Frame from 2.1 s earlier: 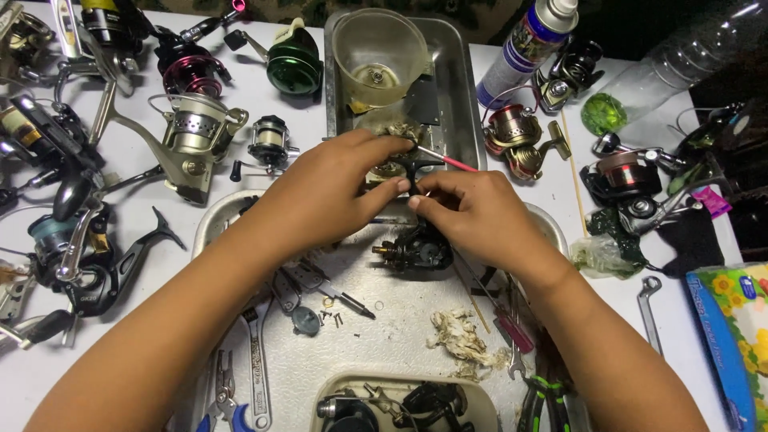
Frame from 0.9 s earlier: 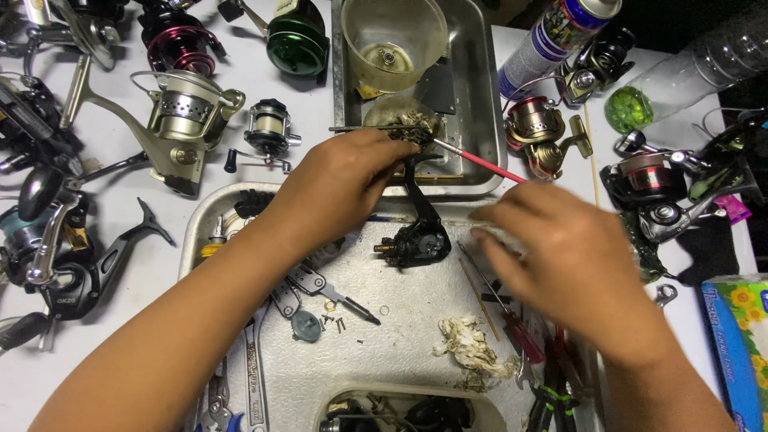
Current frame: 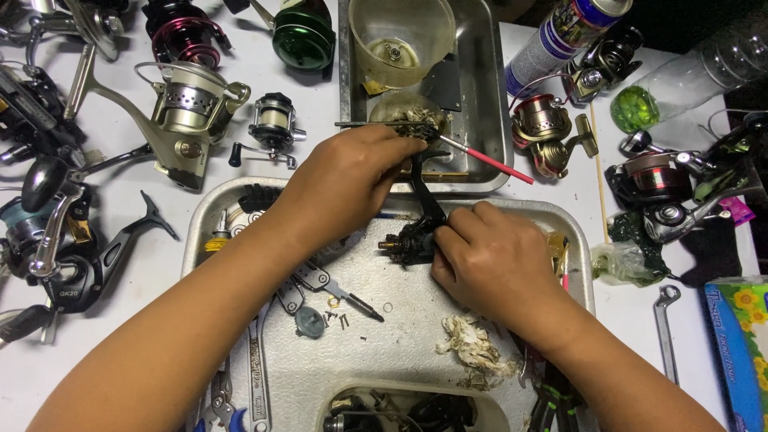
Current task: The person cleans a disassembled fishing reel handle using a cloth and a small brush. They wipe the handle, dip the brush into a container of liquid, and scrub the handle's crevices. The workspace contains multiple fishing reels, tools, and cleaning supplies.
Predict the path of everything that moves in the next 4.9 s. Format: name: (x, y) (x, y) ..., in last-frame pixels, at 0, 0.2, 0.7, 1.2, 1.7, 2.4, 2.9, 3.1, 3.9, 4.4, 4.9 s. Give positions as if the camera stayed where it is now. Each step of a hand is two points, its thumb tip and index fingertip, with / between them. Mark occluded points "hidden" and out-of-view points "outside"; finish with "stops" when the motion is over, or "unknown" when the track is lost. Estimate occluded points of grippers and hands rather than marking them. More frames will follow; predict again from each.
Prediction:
stained white cloth: (473, 348) (473, 348) (473, 348) (473, 348) (473, 348) (473, 348) (481, 319) (518, 280) (473, 199) (499, 208) (500, 216)
small gray metal reel part: hidden hidden (454, 251) (525, 222) (501, 226) (461, 192) (463, 195) (459, 192) (462, 197) (480, 203) (500, 211)
left hand: (386, 171)/(421, 143) (384, 173)/(420, 143) (403, 169)/(420, 136) (504, 253)/(515, 215) (508, 257)/(524, 226) (468, 206)/(475, 181) (464, 211)/(475, 183) (462, 206)/(468, 177) (467, 215)/(472, 191) (482, 235)/(497, 196) (487, 248)/(508, 205)
right hand: (446, 244)/(458, 250) (448, 245)/(458, 251) (465, 257)/(461, 254) (549, 227)/(538, 224) (508, 228)/(504, 225) (541, 307)/(524, 292) (519, 346)/(511, 337) (555, 307)/(562, 303) (499, 245)/(502, 213) (500, 235)/(514, 202) (511, 227)/(516, 194)

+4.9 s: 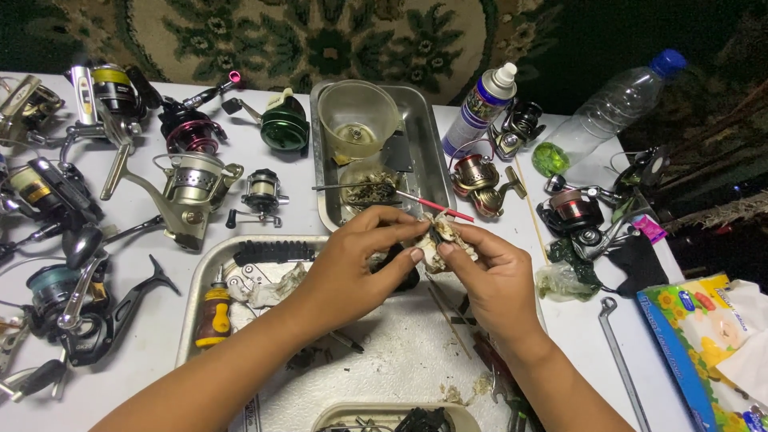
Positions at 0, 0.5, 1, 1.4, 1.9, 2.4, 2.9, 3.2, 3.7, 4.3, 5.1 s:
stained white cloth: (442, 242) (430, 251) (426, 248) (423, 248) (417, 251) (411, 248) (406, 247) (408, 247) (397, 240) (417, 249) (403, 239)
small gray metal reel part: (436, 235) (428, 242) (430, 240) (433, 238) (423, 234) (414, 232) (411, 231) (412, 231) (414, 233) (431, 243) (434, 236)
left hand: (418, 254)/(429, 224) (414, 252)/(425, 234) (418, 259)/(420, 230) (415, 262)/(421, 231) (412, 253)/(414, 219) (407, 245)/(394, 199) (401, 243)/(381, 200) (401, 242)/(380, 198) (403, 246)/(384, 201) (420, 258)/(420, 220) (408, 251)/(394, 218)
right hand: (444, 245)/(445, 222) (445, 249)/(440, 227) (442, 247)/(437, 227) (440, 238)/(440, 220) (440, 242)/(435, 230) (435, 248)/(432, 239) (426, 257)/(417, 249) (426, 253)/(416, 249) (445, 242)/(442, 229) (439, 244)/(435, 239) (430, 250)/(433, 245)

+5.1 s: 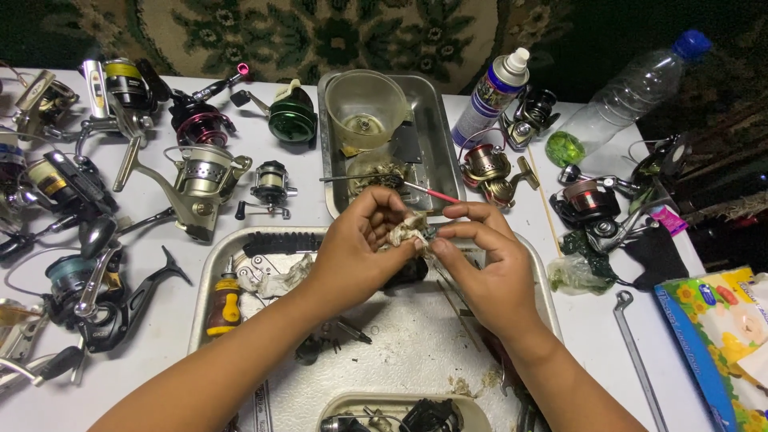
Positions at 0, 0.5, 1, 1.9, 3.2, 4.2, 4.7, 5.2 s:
stained white cloth: (408, 233) (413, 233) (414, 244) (419, 238) (420, 235) (422, 261) (422, 261) (414, 254)
small gray metal reel part: (440, 229) (442, 224) (432, 239) (443, 229) (438, 240) (439, 249) (437, 252) (439, 242)
left hand: (413, 244)/(398, 211) (416, 238)/(410, 197) (412, 239)/(419, 219) (418, 228)/(419, 204) (414, 235)/(418, 208) (422, 259)/(430, 245) (413, 260)/(429, 246) (417, 256)/(426, 244)
right hand: (436, 244)/(439, 238) (449, 238)/(447, 239) (438, 243)/(441, 242) (455, 237)/(457, 236) (443, 249)/(448, 245) (451, 247)/(450, 240) (445, 250)/(440, 249) (445, 250)/(444, 241)

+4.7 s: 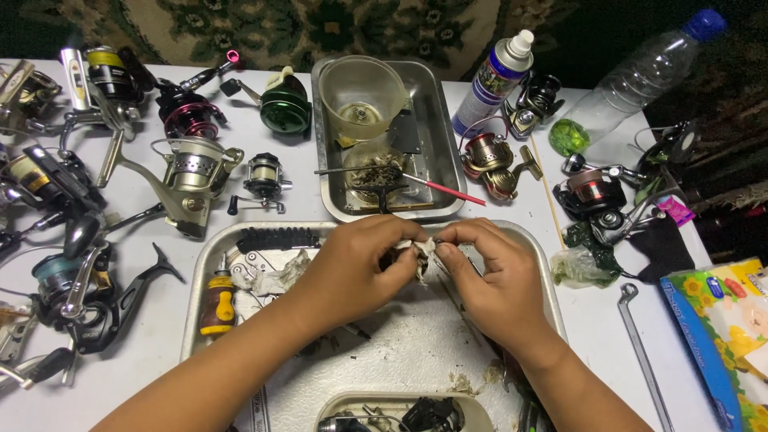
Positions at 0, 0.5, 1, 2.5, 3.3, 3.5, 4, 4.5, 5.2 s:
stained white cloth: (420, 254) (412, 247) (410, 232) (419, 235) (423, 235) (421, 240) (422, 239) (408, 226) (399, 217)
small gray metal reel part: (436, 245) (437, 235) (439, 226) (431, 230) (435, 227) (436, 227) (436, 226) (423, 220) (413, 220)
left hand: (411, 253)/(427, 239) (414, 249)/(423, 236) (408, 232)/(412, 208) (422, 238)/(419, 209) (412, 229)/(417, 204) (415, 232)/(420, 205) (414, 224)/(413, 202) (409, 220)/(405, 195) (400, 216)/(392, 185)
right hand: (443, 243)/(439, 241) (443, 242)/(442, 233) (458, 223)/(455, 214) (432, 243)/(437, 226) (440, 237)/(441, 225) (431, 242)/(434, 233) (439, 238)/(447, 225) (423, 253)/(436, 204) (444, 241)/(444, 231)

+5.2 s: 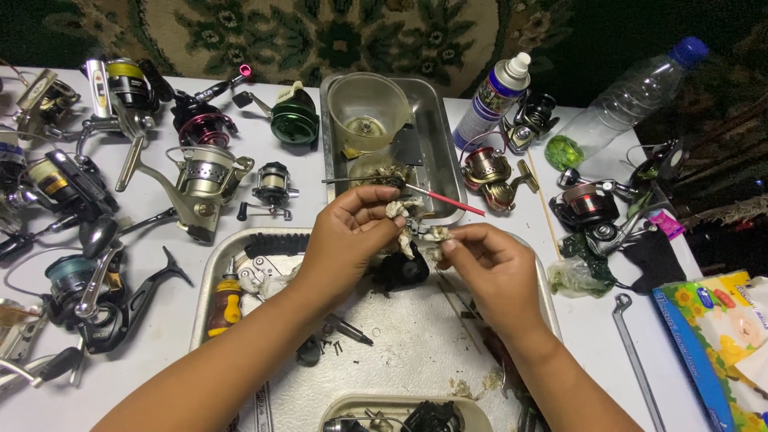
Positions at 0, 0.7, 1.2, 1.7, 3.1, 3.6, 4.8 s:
stained white cloth: (403, 223) (416, 238) (430, 242) (427, 239) (419, 234) (414, 237) (407, 236)
small gray metal reel part: (416, 226) hidden hidden hidden (424, 244) (432, 243) (425, 239)
left hand: (404, 221)/(397, 193) (411, 242)/(411, 204) (421, 254)/(429, 219) (420, 246)/(428, 220) (416, 242)/(413, 216) (420, 237)/(414, 217) (405, 240)/(411, 216)
right hand: (446, 247)/(446, 237) (427, 251)/(424, 239) (440, 246)/(444, 240) (429, 243)/(432, 234) (424, 253)/(431, 223) (443, 240)/(440, 225) (428, 246)/(430, 241)

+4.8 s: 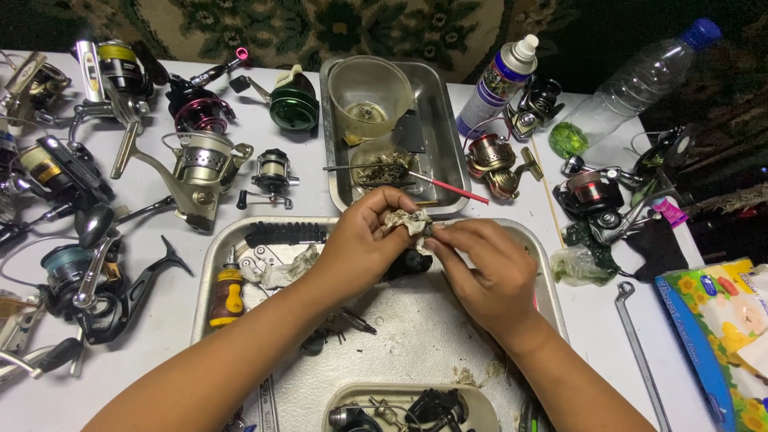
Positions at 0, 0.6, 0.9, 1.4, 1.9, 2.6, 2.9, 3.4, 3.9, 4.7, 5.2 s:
stained white cloth: (409, 226) (417, 225) (414, 226) (433, 238) (412, 231) (306, 152) (282, 141) (293, 141) (309, 142) stops
small gray metal reel part: (428, 228) (435, 229) (438, 230) (449, 229) (468, 222) (467, 205) (472, 160) (424, 82) hidden hidden hidden
left hand: (407, 229)/(413, 205) (417, 229)/(420, 204) (421, 229)/(417, 205) (424, 247)/(446, 221) (419, 248)/(425, 218) (301, 139)/(303, 128) (268, 128)/(272, 120) (283, 124)/(288, 115) (297, 128)/(301, 118) (300, 127)/(301, 117) (295, 124)/(299, 112)
right hand: (431, 235)/(434, 230) (438, 234)/(439, 222) (440, 241)/(441, 222) (449, 238)/(442, 224) (478, 226)/(465, 210) (476, 225)/(476, 193) (471, 184)/(477, 139) (429, 84)/(421, 60) (414, 82)/(406, 64) (412, 80)/(404, 67) (412, 75)/(404, 59)

